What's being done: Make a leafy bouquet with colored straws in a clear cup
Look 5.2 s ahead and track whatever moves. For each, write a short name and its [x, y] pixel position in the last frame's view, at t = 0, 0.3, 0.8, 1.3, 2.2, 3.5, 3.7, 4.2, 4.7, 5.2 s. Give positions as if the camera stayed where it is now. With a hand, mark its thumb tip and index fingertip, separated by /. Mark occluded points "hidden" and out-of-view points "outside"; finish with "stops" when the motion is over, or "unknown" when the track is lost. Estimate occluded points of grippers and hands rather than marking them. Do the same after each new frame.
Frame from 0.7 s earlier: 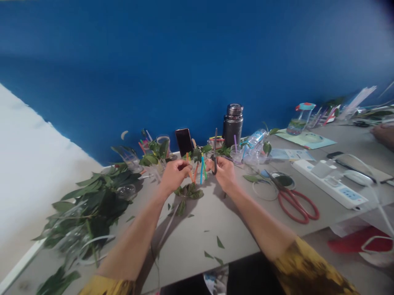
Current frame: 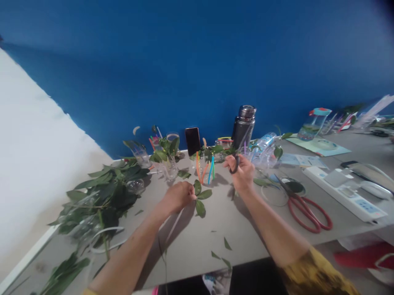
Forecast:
black-handled scissors: [238, 154] [269, 147] [250, 169] [246, 173] [242, 180] [239, 184] stops
small leafy sprig: [199, 198] [201, 216] [198, 207] stops
small trimmed leaf: [233, 192] [233, 192] [233, 192] [237, 204] [235, 209] [195, 135] [194, 136] [196, 138] [196, 140] [201, 143]
left hand: [191, 199]/[192, 201] [194, 211]/[194, 214] [199, 199]/[193, 206] [233, 190]/[236, 187] [219, 204]/[218, 206] [198, 144]/[196, 144] [199, 145]/[197, 145] [198, 145]/[196, 145] [199, 146]/[197, 147] [199, 149]/[197, 150]
right hand: [228, 156]/[227, 164] [256, 146]/[249, 154] [242, 174]/[246, 181] unknown

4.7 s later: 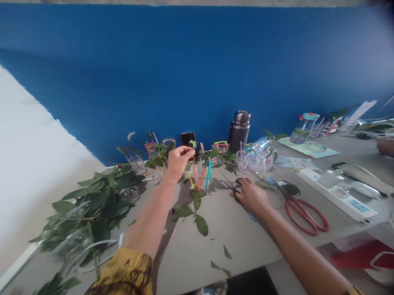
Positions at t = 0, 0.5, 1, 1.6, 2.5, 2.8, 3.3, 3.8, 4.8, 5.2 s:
black-handled scissors: [236, 188] [237, 189] [237, 189] [237, 189] [236, 183] [236, 183] [236, 185] [236, 185] [235, 184] [236, 179]
small trimmed leaf: [193, 145] [198, 148] [201, 148] [196, 153] [195, 156] stops
rounded green leaf: hidden hidden hidden hidden hidden hidden hidden hidden [187, 158] [196, 157]
yellow straw: [191, 182] [191, 182] [191, 182] [191, 182] [191, 182] [189, 179] [188, 175] [188, 174] [187, 172] [193, 174]
left hand: [196, 151]/[194, 152] [196, 154]/[194, 155] [195, 156]/[192, 156] [198, 160]/[195, 159] [184, 183]/[185, 182] [193, 184]/[189, 188] [186, 184]/[185, 188] unknown
right hand: [234, 191]/[237, 184] [234, 191]/[237, 184] [233, 191]/[237, 184] [234, 191]/[237, 184] [234, 188]/[239, 192] [234, 189]/[240, 193] [234, 190]/[239, 189] [236, 192]/[240, 188] [242, 195]/[233, 180] [218, 186]/[217, 169]

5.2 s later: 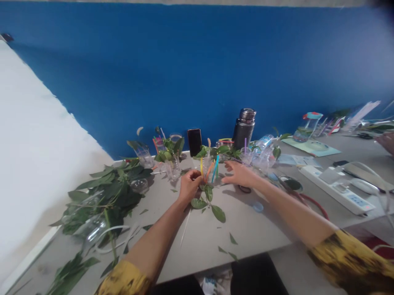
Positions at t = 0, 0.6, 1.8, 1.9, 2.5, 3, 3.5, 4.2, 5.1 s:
rounded green leaf: [202, 152] [202, 153] [205, 161] [205, 163] [207, 167] [212, 168] [212, 169] [211, 170] [219, 169]
yellow straw: [202, 166] [203, 166] [209, 168] [210, 169] [213, 163] [215, 158] [215, 158] hidden hidden
left hand: [202, 178]/[202, 177] [203, 179]/[205, 178] [203, 177]/[207, 178] [203, 177]/[207, 178] [203, 175]/[200, 169] [203, 175]/[205, 175] [205, 175]/[206, 175] [203, 177]/[206, 175] [215, 175]/[206, 160]

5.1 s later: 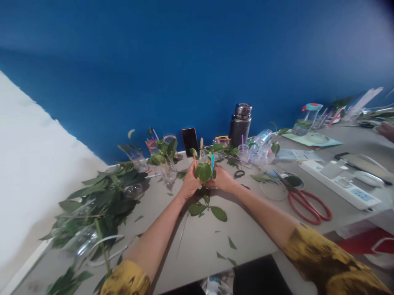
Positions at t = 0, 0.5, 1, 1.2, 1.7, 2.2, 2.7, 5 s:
black-handled scissors: [238, 173] [238, 173] [238, 173] [238, 173] [238, 173] [238, 173] [243, 184] hidden
small trimmed leaf: [194, 153] [194, 154] [191, 157] [190, 158] [190, 158] [192, 157] [190, 161] [190, 161]
orange straw: [196, 165] [198, 168] [198, 169] [199, 169] [199, 169] [200, 170] [199, 173] [199, 173]
left hand: [212, 176]/[202, 161] [210, 179]/[208, 165] [207, 178]/[207, 167] [207, 178]/[207, 169] [207, 179]/[207, 168] [208, 180]/[206, 166] [198, 181]/[197, 175] [65, 158]/[74, 158]
right hand: [205, 182]/[202, 170] [206, 181]/[205, 177] [206, 182]/[206, 179] [207, 182]/[207, 179] [206, 183]/[207, 179] [206, 184]/[207, 179] [236, 173]/[231, 175] unknown

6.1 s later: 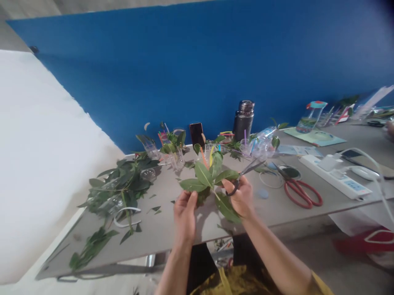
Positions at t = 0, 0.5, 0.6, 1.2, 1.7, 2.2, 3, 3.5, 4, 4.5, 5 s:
black-handled scissors: [241, 175] [236, 179] [233, 182] [218, 191] [201, 181] [222, 181] [215, 196] stops
large leafy sprig: [211, 185] [209, 186] [209, 185] [201, 192] [175, 206] stops
long oval leaf: hidden hidden hidden [171, 183] [155, 176] [206, 179] [202, 166] [201, 166] [206, 171] [209, 169] [210, 169]
left hand: [194, 189]/[194, 189] [196, 190]/[196, 196] [206, 192]/[204, 196] [189, 187]/[188, 191] [173, 189]/[170, 188] [211, 194]/[205, 198] [209, 177]/[202, 185] [206, 177]/[202, 186] [207, 183]/[202, 191] [211, 186]/[207, 192] [214, 194]/[212, 197]
right hand: [222, 179]/[225, 178] [219, 184]/[224, 182] [216, 186]/[222, 185] [204, 193]/[211, 189] [194, 188]/[199, 180] [207, 190]/[213, 186] [211, 210]/[214, 219] unknown

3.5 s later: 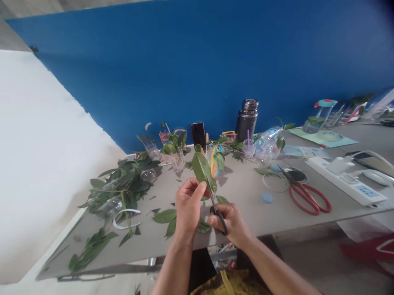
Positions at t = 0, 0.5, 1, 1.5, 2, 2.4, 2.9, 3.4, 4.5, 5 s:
black-handled scissors: [216, 204] [216, 205] [216, 205] [218, 204] [218, 203] [229, 199] [246, 169] [232, 169] [215, 206] [212, 206]
long oval leaf: [202, 169] [208, 174] [210, 173] [211, 172] [216, 172] [207, 167] [224, 171] [212, 175] [202, 172] [200, 172]
left hand: [207, 181]/[203, 190] [208, 188]/[202, 196] [212, 191]/[208, 197] [215, 199]/[213, 202] [214, 194]/[210, 202] [203, 184]/[203, 195] [223, 212]/[222, 217] [215, 200]/[212, 205] [204, 180]/[201, 190] [202, 181]/[199, 191]

